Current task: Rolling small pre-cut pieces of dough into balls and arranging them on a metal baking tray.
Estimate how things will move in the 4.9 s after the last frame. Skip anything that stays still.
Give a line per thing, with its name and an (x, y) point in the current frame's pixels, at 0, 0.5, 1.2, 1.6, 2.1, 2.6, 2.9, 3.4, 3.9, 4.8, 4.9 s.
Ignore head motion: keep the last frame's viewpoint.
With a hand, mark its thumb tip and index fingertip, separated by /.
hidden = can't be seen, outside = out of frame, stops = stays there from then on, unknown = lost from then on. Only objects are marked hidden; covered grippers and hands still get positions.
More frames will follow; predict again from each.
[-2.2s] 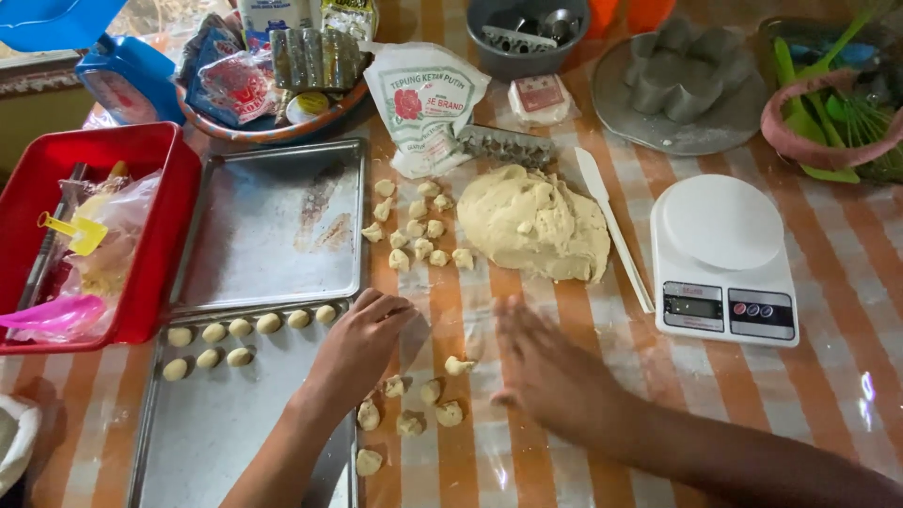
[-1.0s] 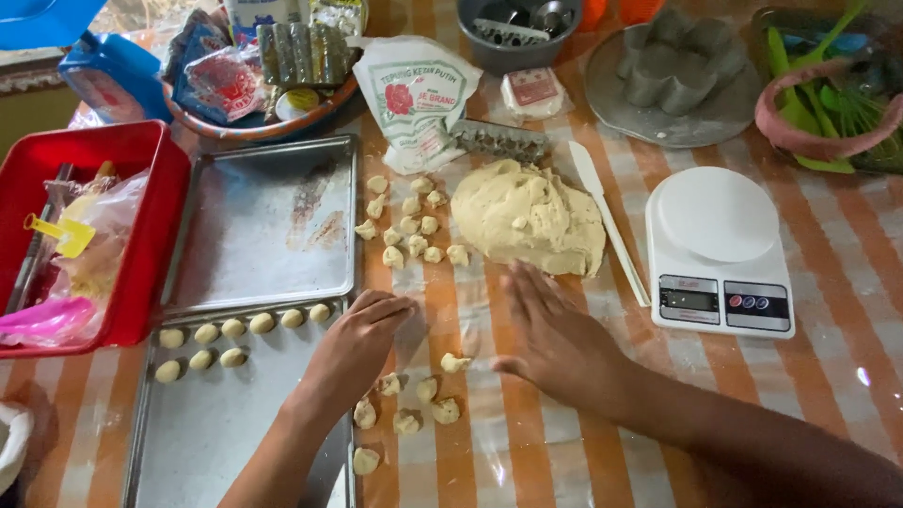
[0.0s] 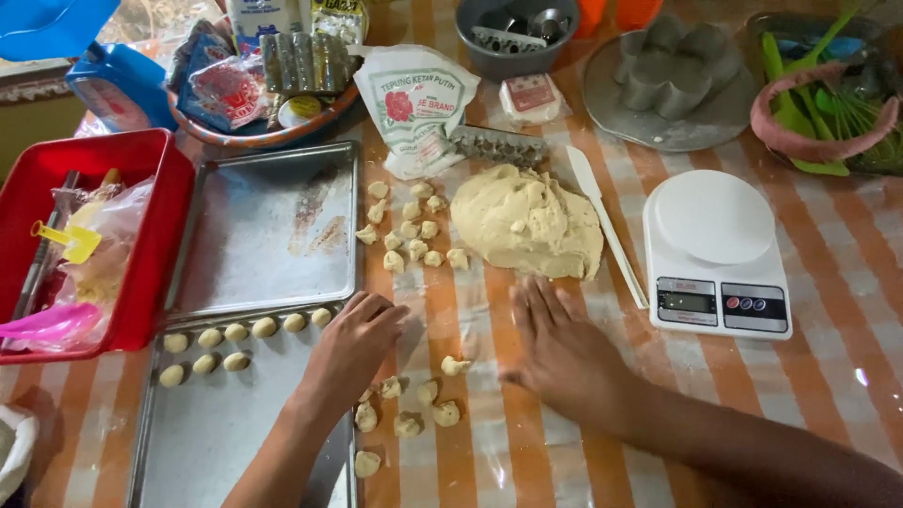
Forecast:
small dough ball: hidden (516, 320) (499, 318) (489, 317) hidden hidden hidden hidden hidden hidden hidden
right hand: (494, 375)/(513, 292) (499, 372)/(517, 295) (476, 432)/(463, 350) (504, 417)/(495, 326) (502, 385)/(495, 310) (485, 405)/(474, 339) (511, 391)/(516, 301) (500, 403)/(496, 322) (495, 383)/(492, 300) (502, 396)/(499, 312) (480, 407)/(467, 335)

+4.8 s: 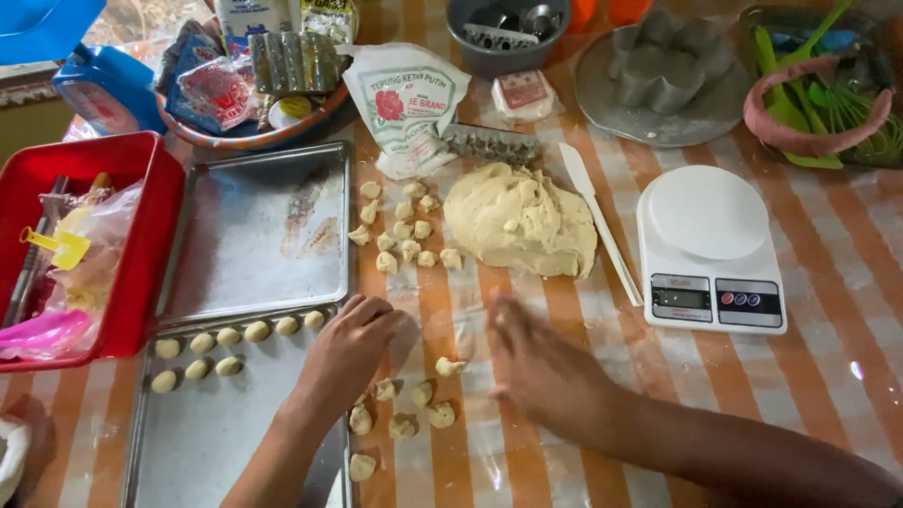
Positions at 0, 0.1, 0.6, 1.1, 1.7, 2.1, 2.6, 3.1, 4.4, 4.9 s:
small dough ball: hidden hidden hidden hidden hidden hidden hidden (505, 331) (249, 362) (251, 360)
left hand: (377, 333)/(400, 322) (377, 335)/(399, 324) (378, 333)/(400, 319) (380, 333)/(400, 320) (379, 330)/(400, 320) (377, 330)/(398, 321) (398, 332)/(408, 317) (500, 347)/(502, 344) (253, 369)/(255, 354) (292, 361)/(295, 346)
right hand: (495, 397)/(492, 312) (473, 408)/(460, 336) (476, 398)/(456, 333) (469, 403)/(458, 328) (488, 362)/(490, 284) (464, 398)/(454, 312) (466, 383)/(464, 302) (552, 335)/(528, 294) (371, 330)/(358, 324) (420, 326)/(409, 325)

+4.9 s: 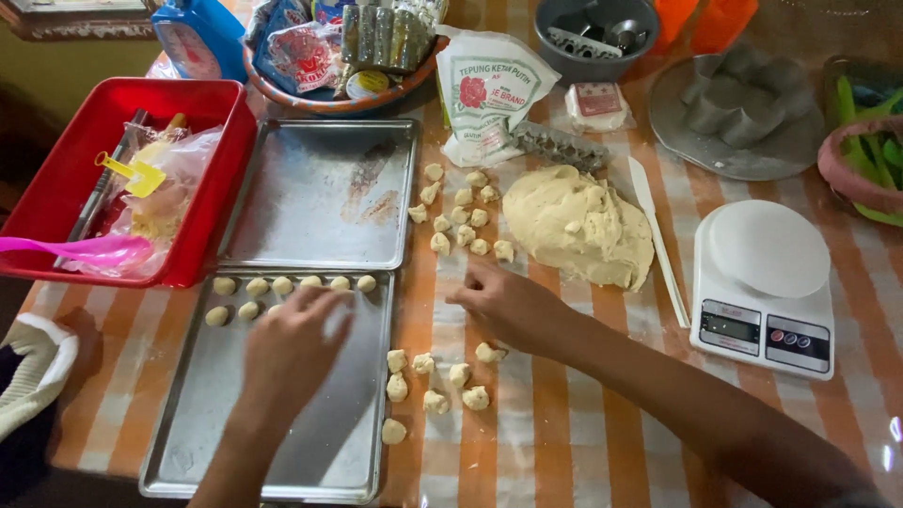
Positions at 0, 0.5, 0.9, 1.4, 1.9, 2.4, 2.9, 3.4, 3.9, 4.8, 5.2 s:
small dough piece: (422, 363) (422, 363) (422, 357) (420, 344) hidden hidden hidden (436, 307) stops
left hand: (349, 317)/(353, 304) (444, 336)/(440, 330) (435, 361)/(445, 364) (435, 354)/(440, 350) (421, 316)/(449, 296) (436, 312)/(449, 302) (429, 314)/(448, 301) (439, 316)/(448, 300) (442, 318)/(444, 307) (442, 313)/(446, 303) (438, 316)/(453, 299)
right hand: (474, 307)/(464, 305) (563, 345)/(534, 323) (591, 353)/(550, 323) (586, 360)/(548, 325) (623, 383)/(541, 323) (555, 378)/(560, 317) (547, 368)/(541, 304) (554, 362)/(562, 299) (558, 396)/(571, 315) (549, 425)/(572, 318) (566, 383)/(573, 308)

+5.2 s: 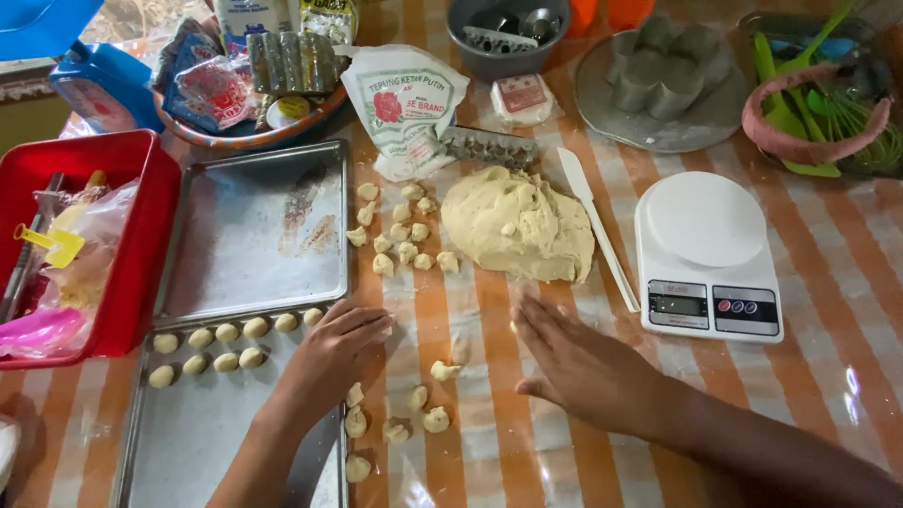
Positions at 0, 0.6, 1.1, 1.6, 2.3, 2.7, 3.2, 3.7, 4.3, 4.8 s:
right hand: (514, 392)/(513, 314) (484, 432)/(469, 340) (488, 394)/(482, 299) (491, 383)/(492, 293) (513, 405)/(506, 316) (473, 366)/(468, 290) (484, 387)/(493, 290) (473, 414)/(470, 339) (485, 376)/(485, 291) (495, 424)/(487, 327)

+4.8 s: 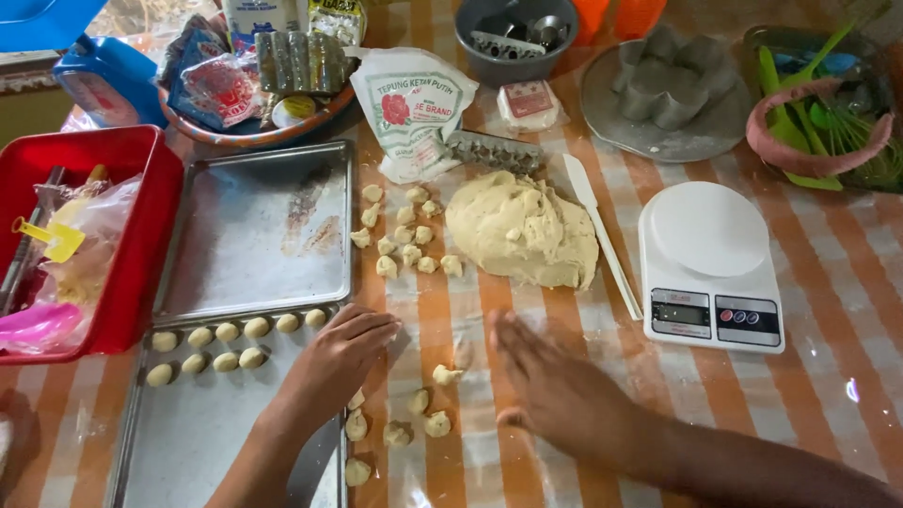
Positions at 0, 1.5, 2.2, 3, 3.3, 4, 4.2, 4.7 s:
right hand: (497, 428)/(491, 331) (476, 374)/(475, 298) (481, 412)/(474, 339) (475, 437)/(467, 352) (495, 400)/(499, 312) (470, 426)/(457, 341) (501, 386)/(506, 308) (486, 405)/(482, 317)

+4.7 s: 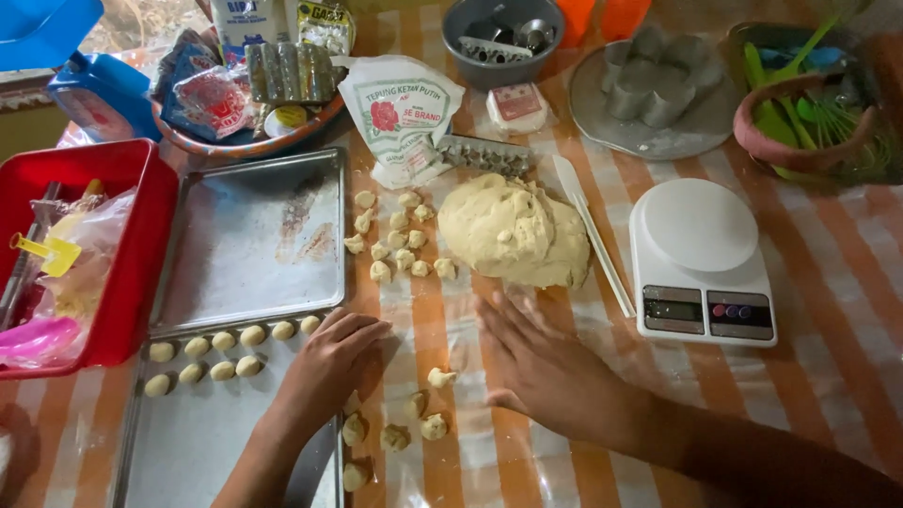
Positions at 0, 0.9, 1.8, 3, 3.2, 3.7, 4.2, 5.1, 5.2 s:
right hand: (483, 407)/(475, 318) (493, 411)/(476, 339) (481, 415)/(467, 343) (497, 412)/(495, 323) (464, 395)/(450, 323) (475, 377)/(465, 307) (494, 374)/(498, 297) (492, 374)/(493, 295) (491, 415)/(487, 332)

